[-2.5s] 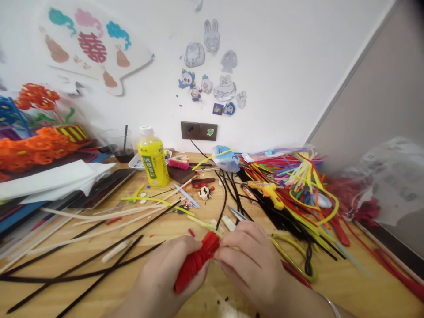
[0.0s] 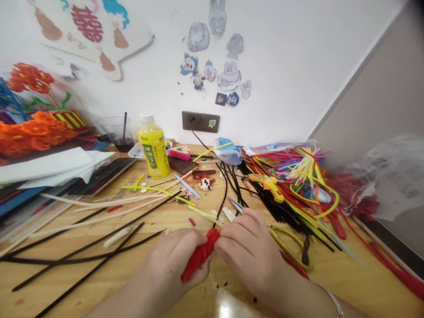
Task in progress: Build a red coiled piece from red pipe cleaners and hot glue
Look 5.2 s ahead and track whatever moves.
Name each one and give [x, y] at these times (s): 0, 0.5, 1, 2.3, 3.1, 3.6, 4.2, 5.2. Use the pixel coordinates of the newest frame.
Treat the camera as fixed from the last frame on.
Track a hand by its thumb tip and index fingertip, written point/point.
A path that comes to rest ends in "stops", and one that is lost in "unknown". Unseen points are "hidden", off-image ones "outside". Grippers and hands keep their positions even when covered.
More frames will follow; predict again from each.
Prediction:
red coiled pipe cleaner piece: [201, 254] [202, 257] [204, 259] [200, 251] [201, 256] [202, 258] [201, 259] [203, 232]
right hand: [220, 242]/[216, 248] [222, 245]/[216, 252] [225, 246]/[216, 253] [223, 243]/[222, 248] [219, 244]/[220, 253] [219, 246]/[219, 255] [221, 245]/[221, 255] [218, 241]/[215, 234]

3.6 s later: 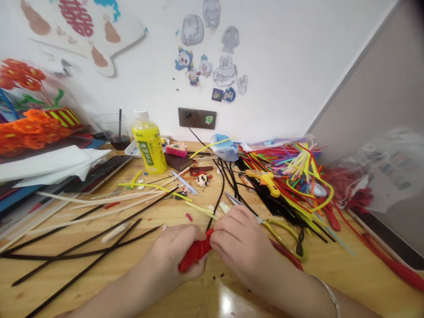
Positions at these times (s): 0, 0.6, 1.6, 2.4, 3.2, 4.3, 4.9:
red coiled pipe cleaner piece: [197, 251] [196, 252] [198, 226] [205, 239] [204, 242] [205, 233] [204, 231]
left hand: [197, 250]/[205, 246] [198, 251]/[205, 247] [207, 239]/[202, 221] [204, 240]/[216, 229] [206, 241]/[213, 232] [214, 233]/[215, 224] [214, 236]/[213, 227]
right hand: [215, 239]/[215, 248] [215, 238]/[216, 248] [213, 235]/[211, 228] [217, 234]/[212, 235] [217, 240]/[209, 240] [216, 222]/[214, 233] [216, 226]/[212, 236]

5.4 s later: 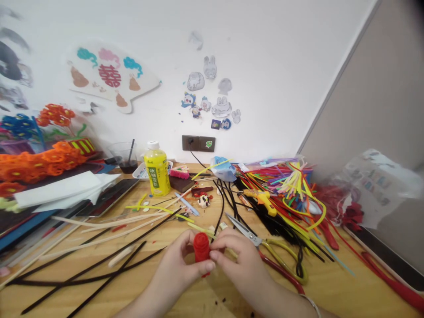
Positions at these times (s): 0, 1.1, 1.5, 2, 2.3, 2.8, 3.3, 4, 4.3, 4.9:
left hand: [218, 263]/[202, 254] [215, 260]/[215, 253] [217, 261]/[210, 251] [213, 252]/[209, 260] [212, 249]/[207, 257] [216, 252]/[208, 250] [212, 254]/[212, 245] [212, 256]/[212, 251] [214, 257]/[213, 251] [214, 255]/[208, 252]
right hand: [211, 253]/[208, 256] [214, 248]/[212, 254] [216, 246]/[213, 254] [217, 246]/[214, 254] [218, 243]/[215, 251] [214, 251]/[210, 249] [215, 246]/[211, 244] [219, 244]/[215, 248] [220, 243]/[218, 249] [220, 253]/[212, 248]

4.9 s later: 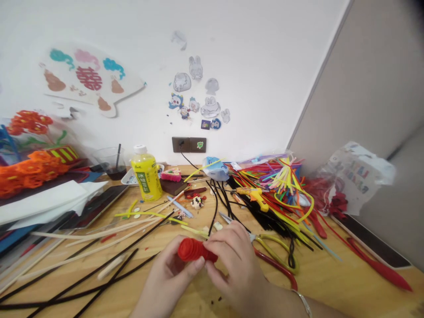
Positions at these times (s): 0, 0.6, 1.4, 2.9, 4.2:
red coiled pipe cleaner piece: [197, 252] [193, 259] [191, 263] [198, 257] [198, 254]
left hand: [206, 257]/[201, 254] [203, 264]/[199, 254] [201, 267]/[198, 254] [205, 260]/[204, 248] [200, 258]/[202, 247]
right hand: [212, 254]/[204, 250] [213, 257]/[206, 257] [212, 262]/[203, 259] [207, 258]/[202, 250] [204, 258]/[201, 250]

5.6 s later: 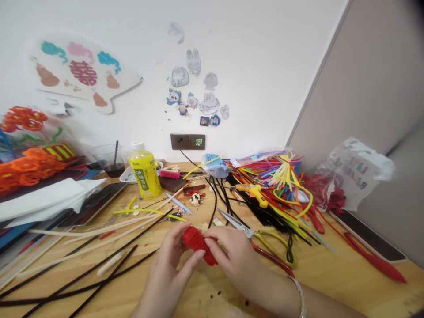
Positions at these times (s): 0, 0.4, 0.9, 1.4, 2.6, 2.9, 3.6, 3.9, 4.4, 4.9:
red coiled pipe cleaner piece: [200, 245] [203, 247] [199, 244] [193, 239] [194, 238] [194, 239] [191, 233] [193, 235] [215, 169] [225, 151]
yellow hot glue gun: [254, 191] [254, 191] [254, 191] [254, 191] [253, 190] [251, 188] [254, 180] [257, 179] [255, 185] [273, 176]
left hand: [198, 246]/[190, 227] [202, 242]/[198, 221] [202, 242]/[195, 224] [199, 241]/[186, 227] [200, 240]/[197, 231] [199, 240]/[199, 233] [195, 231]/[197, 230] [196, 233]/[198, 230] [219, 172]/[219, 168] [231, 152]/[230, 153]
right hand: [208, 240]/[201, 243] [210, 237]/[205, 245] [209, 238]/[205, 248] [202, 245]/[198, 235] [247, 191]/[254, 186] [249, 192]/[255, 187] [253, 186]/[258, 173] [255, 184]/[255, 180] [249, 189]/[246, 184] [261, 176]/[258, 174]

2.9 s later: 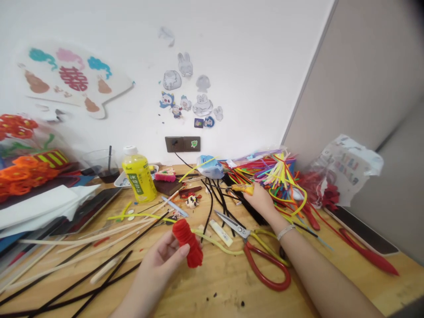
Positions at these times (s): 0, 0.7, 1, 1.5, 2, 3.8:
red coiled pipe cleaner piece: [188, 243] [185, 237] [187, 238] [207, 172] [219, 153] [185, 232]
yellow hot glue gun: [246, 189] [248, 181] [251, 180] [249, 186] [266, 177] [223, 204]
left hand: [193, 244]/[193, 237] [189, 235]/[191, 233] [190, 236]/[193, 233] [211, 174]/[212, 170] [224, 154]/[224, 154] [184, 231]/[185, 221]
right hand: [245, 192]/[251, 187] [248, 187]/[253, 174] [250, 184]/[250, 180] [244, 189]/[242, 185] [256, 176]/[253, 174] [231, 217]/[243, 195]

